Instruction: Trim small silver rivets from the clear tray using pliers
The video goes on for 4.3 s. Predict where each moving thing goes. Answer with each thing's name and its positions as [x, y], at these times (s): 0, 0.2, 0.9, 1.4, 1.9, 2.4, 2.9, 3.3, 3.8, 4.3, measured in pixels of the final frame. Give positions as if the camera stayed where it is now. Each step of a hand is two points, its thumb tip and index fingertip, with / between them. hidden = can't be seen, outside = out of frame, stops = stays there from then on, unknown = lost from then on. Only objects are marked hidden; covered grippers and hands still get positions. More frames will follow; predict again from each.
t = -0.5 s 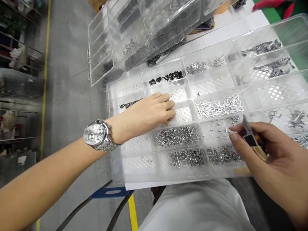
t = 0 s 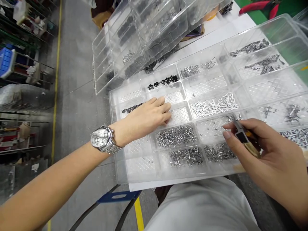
small yellow-handled cutting pliers: [243, 137] [254, 136] [229, 179] [240, 177] [236, 184] [223, 186] [216, 184] [219, 179] [222, 178] [217, 171]
small silver rivet: hidden [171, 122] [202, 192] [202, 171] [201, 174] [194, 176] [187, 174] [189, 170] [197, 175] [196, 159]
left hand: [165, 118]/[164, 124] [170, 124]/[169, 124] [195, 185]/[197, 191] [202, 178]/[200, 174] [199, 178]/[203, 181] [192, 176]/[192, 179] [186, 174]/[186, 175] [187, 177]/[186, 171] [194, 177]/[196, 180] [195, 159]/[195, 161]
right hand: [226, 135]/[227, 130] [229, 133]/[232, 129] [205, 195]/[211, 186] [209, 178]/[216, 172] [206, 179]/[213, 175] [199, 185]/[202, 173] [190, 183]/[197, 173] [194, 179]/[199, 167] [199, 178]/[202, 168] [221, 169]/[205, 166]

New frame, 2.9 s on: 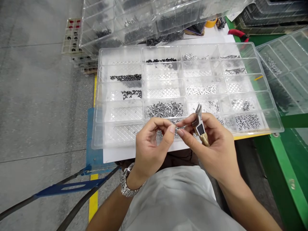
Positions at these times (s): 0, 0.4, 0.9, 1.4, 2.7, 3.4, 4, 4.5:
small yellow-handled cutting pliers: [201, 128] [203, 125] [205, 127] [200, 125] [191, 124] [191, 124] [192, 123] [194, 122]
small silver rivet: [176, 127] [179, 124] [184, 129] [186, 115] [189, 110] stops
left hand: [175, 128]/[174, 130] [175, 130]/[176, 125] [180, 134]/[185, 129] [186, 114]/[184, 118] [189, 109]/[189, 119] [190, 111]/[190, 121] [190, 110]/[191, 118] [191, 112]/[191, 119]
right hand: [179, 132]/[186, 124] [183, 128]/[188, 121] [186, 130]/[189, 123] [204, 123]/[191, 123] [194, 125]/[184, 127] [193, 124]/[186, 133] [191, 125]/[183, 126] [198, 122]/[187, 128]

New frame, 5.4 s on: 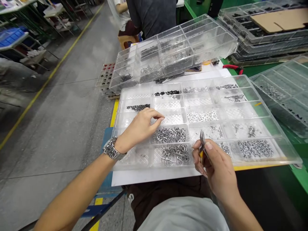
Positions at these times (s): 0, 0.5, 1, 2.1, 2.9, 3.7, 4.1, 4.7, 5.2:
small yellow-handled cutting pliers: [203, 148] [206, 148] [225, 152] [236, 138] [222, 134] [192, 93] [181, 94] [182, 96] [182, 97]
left hand: [164, 119]/[165, 121] [152, 141]/[156, 137] [172, 158]/[176, 152] [182, 151]/[188, 150] [179, 151]/[179, 152] [179, 148]/[183, 153] [178, 149]/[179, 156] [188, 149]/[200, 150] [190, 146]/[199, 145]
right hand: [206, 142]/[195, 148] [209, 144]/[199, 148] [226, 146]/[220, 146] [225, 140]/[223, 138] [218, 138]/[213, 136] [186, 97]/[185, 98] [174, 97]/[174, 96] [176, 98]/[176, 97] [175, 100]/[175, 100]

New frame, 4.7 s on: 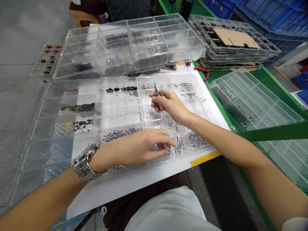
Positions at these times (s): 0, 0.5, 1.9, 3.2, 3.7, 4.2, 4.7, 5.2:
small yellow-handled cutting pliers: [159, 96] [158, 97] [159, 96] [161, 93] [175, 103] [152, 115] [152, 107] [154, 103]
handful of small silver rivets: hidden hidden hidden [135, 112] [136, 115] [135, 121] [132, 117] [120, 120]
left hand: [167, 152]/[178, 151] [168, 149]/[178, 147] [160, 149]/[163, 151] [134, 100]/[151, 103] [133, 97]/[152, 102] [133, 107]/[146, 109] [134, 105]/[145, 105] [140, 114]/[144, 106]
right hand: [152, 98]/[152, 96] [151, 100]/[151, 100] [153, 101]/[153, 100] [151, 98]/[152, 99] [163, 108]/[166, 107] [141, 124]/[142, 116] [139, 114]/[142, 109] [144, 112]/[147, 107]

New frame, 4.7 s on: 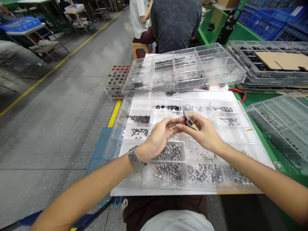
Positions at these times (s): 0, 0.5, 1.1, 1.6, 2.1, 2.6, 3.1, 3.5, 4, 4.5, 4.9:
small yellow-handled cutting pliers: [190, 123] [190, 119] [194, 120] [195, 123] [195, 122] [195, 122] [195, 124] [194, 124] [213, 128] [221, 154] [218, 171]
handful of small silver rivets: [171, 127] [163, 128] [160, 129] [160, 128] [160, 128] [160, 128] [160, 128] [160, 128] hidden hidden hidden
small silver rivet: hidden [181, 123] [181, 124] [180, 125] [180, 125] [181, 125] [180, 124] [180, 124] [186, 130] [203, 136] [208, 141]
left hand: [173, 118]/[183, 120] [180, 127]/[182, 120] [182, 131]/[177, 126] [180, 128]/[179, 129] [180, 127]/[179, 128] [180, 127]/[178, 128] [180, 126]/[178, 127] [180, 126]/[178, 128] [185, 134]/[183, 133] [203, 139]/[198, 139] [211, 143]/[205, 144]
right hand: [179, 127]/[180, 122] [181, 125]/[183, 121] [182, 125]/[186, 121] [182, 126]/[186, 121] [182, 126]/[186, 121] [183, 125]/[186, 120] [181, 129]/[187, 122] [182, 129]/[186, 123] [214, 120]/[202, 127] [227, 153]/[211, 146] [218, 181]/[212, 161]

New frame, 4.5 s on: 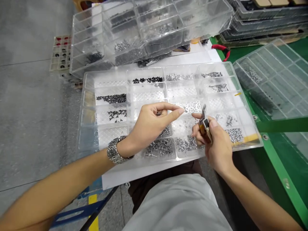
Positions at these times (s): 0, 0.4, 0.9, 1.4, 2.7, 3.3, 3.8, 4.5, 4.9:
small yellow-handled cutting pliers: [205, 124] [204, 142] [202, 132] [201, 131] [202, 130] [202, 130] [203, 131] [207, 129] [206, 128]
small silver rivet: [185, 110] [192, 114] [195, 112] stops
left hand: [186, 113]/[180, 115] [195, 115]/[189, 118] [198, 113]/[194, 117] [197, 113]/[193, 117] [195, 115]/[193, 118] [195, 116]/[193, 119] [197, 115]/[194, 119] stops
right hand: [212, 122]/[195, 119] [205, 151]/[197, 134] [200, 142]/[196, 126] [199, 139]/[196, 125] [201, 139]/[196, 127] [201, 138]/[196, 127] [203, 138]/[196, 128] [207, 136]/[202, 127] [206, 136]/[201, 126]

